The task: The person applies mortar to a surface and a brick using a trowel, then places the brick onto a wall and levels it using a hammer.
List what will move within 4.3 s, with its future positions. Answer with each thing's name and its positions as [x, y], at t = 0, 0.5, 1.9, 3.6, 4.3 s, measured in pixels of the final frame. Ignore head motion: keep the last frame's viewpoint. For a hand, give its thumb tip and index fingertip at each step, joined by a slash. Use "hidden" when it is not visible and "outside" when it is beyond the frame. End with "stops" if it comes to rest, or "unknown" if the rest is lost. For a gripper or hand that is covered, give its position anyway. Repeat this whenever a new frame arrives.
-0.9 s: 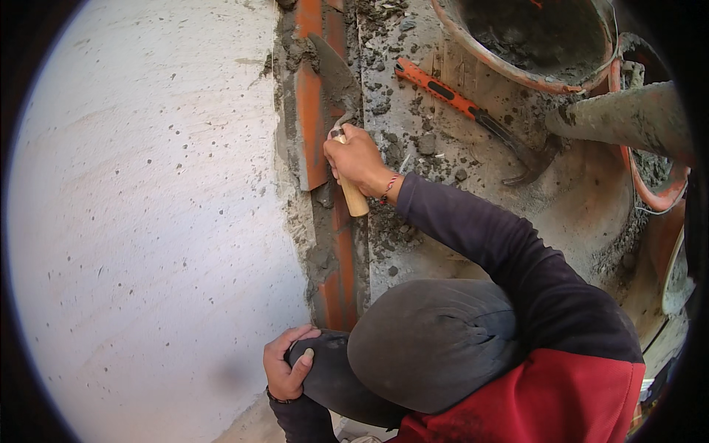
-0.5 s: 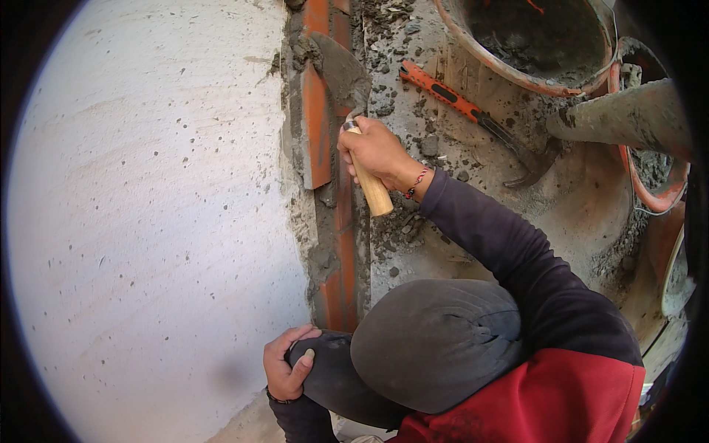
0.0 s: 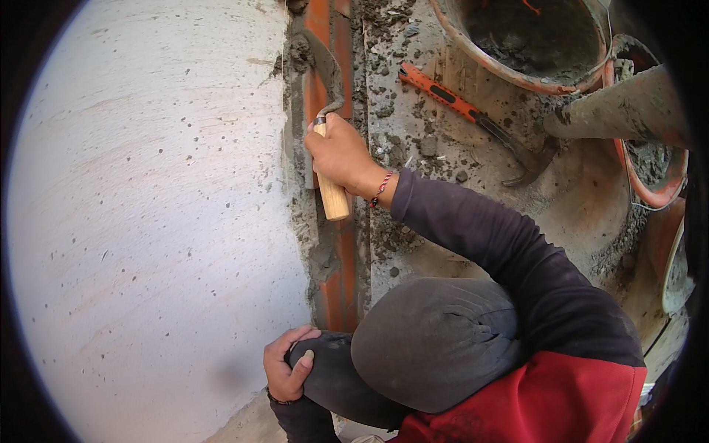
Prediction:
trowel with wooden handle: [331, 106] [318, 112] [346, 49] [367, 70] [394, 106]
left hand: [312, 357]/[307, 329] [311, 354]/[307, 327] [316, 339]/[313, 309] [331, 324]/[325, 289] [334, 316]/[327, 285]
right hand: [305, 137]/[315, 136] [291, 146]/[300, 146] [338, 51]/[351, 73] [380, 70]/[389, 90] [403, 109]/[409, 134]

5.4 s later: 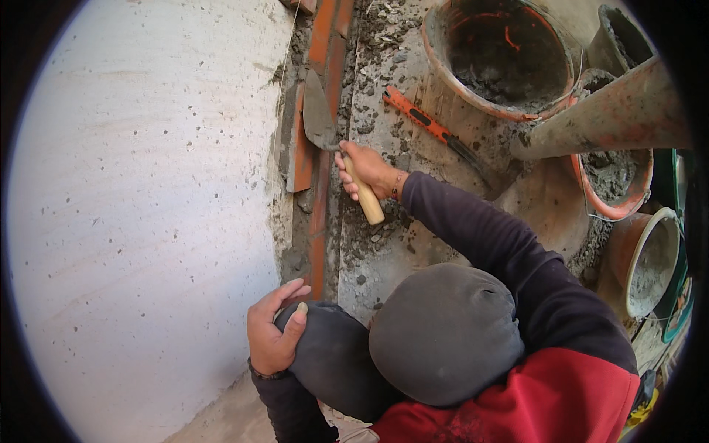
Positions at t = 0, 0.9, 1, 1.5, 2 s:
trowel with wooden handle: [331, 144] [356, 122] [362, 136] [601, 238] [638, 174]
left hand: [306, 309]/[298, 283] [302, 309]/[296, 282] [305, 304]/[298, 278] [335, 266]/[334, 262] [340, 261]/[341, 250]
right hand: [344, 146]/[346, 167] [364, 126]/[377, 148] [371, 140]/[385, 164] [616, 281]/[625, 271] [654, 197]/[658, 195]

